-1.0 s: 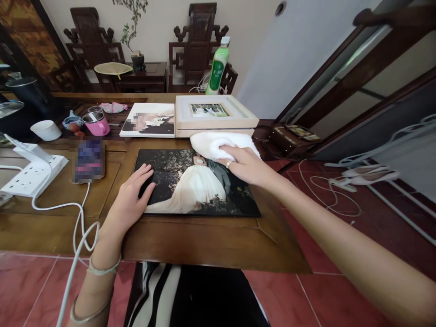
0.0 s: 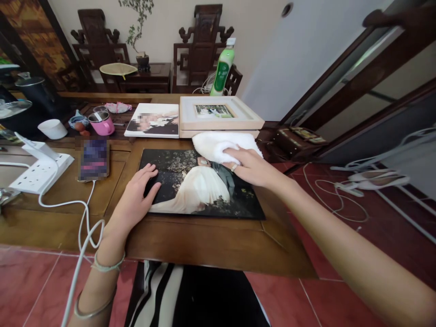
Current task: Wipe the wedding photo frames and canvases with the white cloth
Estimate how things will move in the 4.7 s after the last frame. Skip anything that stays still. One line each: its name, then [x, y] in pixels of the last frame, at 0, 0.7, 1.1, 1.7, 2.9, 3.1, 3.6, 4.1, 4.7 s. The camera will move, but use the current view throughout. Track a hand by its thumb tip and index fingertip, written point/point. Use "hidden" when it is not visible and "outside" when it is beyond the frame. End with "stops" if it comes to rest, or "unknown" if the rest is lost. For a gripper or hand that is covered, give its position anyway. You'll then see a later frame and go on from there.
white fluffy cloth: [225, 147] [232, 191] [227, 156] [236, 169] [227, 163] [218, 180] [215, 155] [223, 166] [213, 154]
left hand: [159, 183]/[159, 174] [159, 164]/[160, 158] [156, 178]/[158, 169] [155, 169]/[157, 162] [160, 172]/[161, 164] [162, 168]/[162, 160] [157, 179]/[158, 170] [160, 171]/[161, 162] [163, 179]/[164, 170]
right hand: [223, 164]/[218, 165] [244, 224]/[241, 234] [230, 178]/[222, 181] [239, 199]/[230, 204] [224, 192]/[215, 194] [222, 211]/[209, 212] [219, 181]/[204, 178] [223, 196]/[210, 198] [211, 178]/[195, 173]

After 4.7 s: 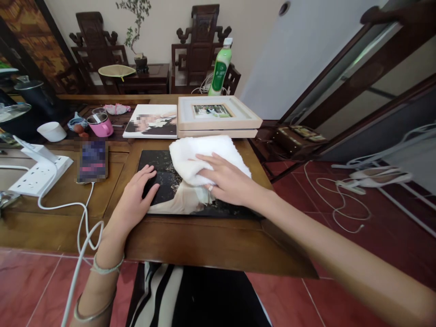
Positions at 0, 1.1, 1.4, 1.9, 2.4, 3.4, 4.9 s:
white fluffy cloth: [208, 159] [206, 166] [213, 152] [217, 177] [209, 159] [204, 171] [212, 156]
left hand: [158, 185]/[159, 175] [154, 182]/[156, 172] [155, 191]/[156, 180] [158, 176]/[159, 167] [161, 184]/[161, 175] [157, 179]/[158, 169] [158, 186]/[159, 176]
right hand: [206, 183]/[190, 177] [210, 191]/[191, 187] [209, 170]/[198, 167] [220, 207]/[208, 211] [209, 182]/[194, 178] [208, 199]/[188, 193] [211, 180]/[197, 176]

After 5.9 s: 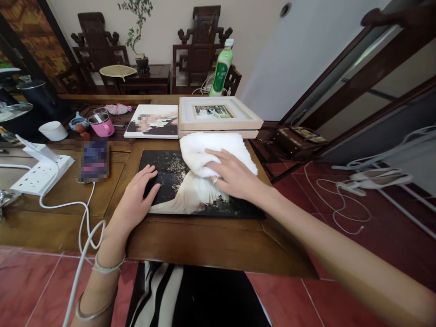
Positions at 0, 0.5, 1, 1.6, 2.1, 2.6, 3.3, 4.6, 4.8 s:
white fluffy cloth: [217, 154] [219, 166] [218, 162] [231, 175] [223, 166] [228, 162] [226, 173] [226, 158] [227, 170]
left hand: [159, 184]/[160, 175] [157, 177]/[157, 168] [152, 180]/[153, 170] [150, 173]/[152, 164] [153, 179]/[155, 169] [159, 181]/[160, 171] [153, 175]/[154, 166] [157, 181]/[158, 172] [156, 177]/[157, 167]
right hand: [213, 175]/[201, 171] [218, 195]/[207, 196] [220, 189]/[208, 188] [233, 206]/[226, 214] [227, 193]/[215, 194] [226, 185]/[215, 184] [230, 203]/[218, 208] [221, 178]/[213, 176] [225, 196]/[216, 198]

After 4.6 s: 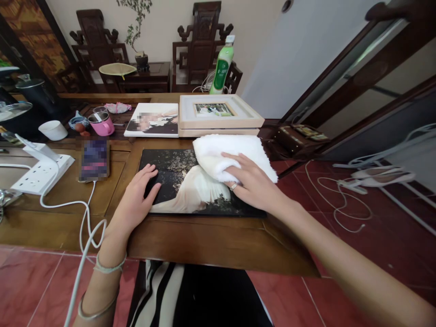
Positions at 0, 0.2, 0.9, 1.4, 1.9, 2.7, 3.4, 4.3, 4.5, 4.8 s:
white fluffy cloth: [232, 158] [234, 171] [228, 167] [243, 175] [235, 170] [230, 173] [210, 169] [244, 171] [229, 174] [215, 176]
left hand: [159, 184]/[160, 173] [158, 179]/[159, 169] [161, 181]/[162, 171] [159, 176]/[161, 167] [155, 179]/[156, 170] [156, 177]/[158, 167] [166, 179]/[166, 169] [159, 177]/[159, 167] [162, 176]/[163, 167] [157, 174]/[159, 164]
right hand: [227, 179]/[218, 178] [232, 199]/[222, 202] [230, 192]/[218, 194] [243, 205]/[237, 212] [240, 198]/[229, 201] [236, 203]/[223, 208] [209, 200]/[193, 197] [231, 198]/[222, 198] [221, 205]/[209, 205] [221, 212]/[208, 215]

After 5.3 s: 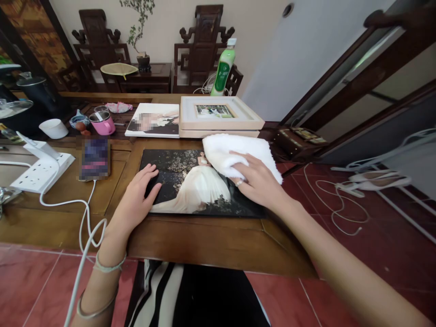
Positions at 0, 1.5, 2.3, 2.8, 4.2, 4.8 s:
white fluffy cloth: [240, 158] [229, 154] [231, 163] [229, 155] [220, 163] [220, 168]
right hand: [232, 175]/[222, 171] [221, 172]/[212, 169] [230, 187]/[222, 188] [224, 175]/[216, 174] [217, 192]/[200, 187] [218, 196]/[197, 190]

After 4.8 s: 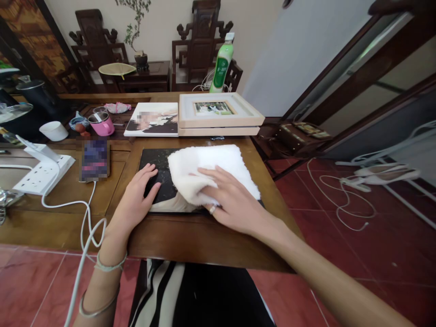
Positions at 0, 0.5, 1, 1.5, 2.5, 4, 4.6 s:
white fluffy cloth: [212, 174] [207, 158] [211, 183] [207, 164] [205, 176] [201, 161] [193, 195]
left hand: [159, 183]/[161, 173] [162, 191]/[163, 180] [160, 177]/[161, 168] [159, 189]/[159, 178] [159, 184]/[160, 173] [160, 185]/[162, 170] [149, 167]/[150, 148]
right hand: [210, 200]/[191, 195] [197, 178]/[187, 172] [210, 215]/[195, 214] [206, 188]/[191, 181] [201, 204]/[185, 198] [189, 182]/[179, 173] [200, 233]/[190, 233]

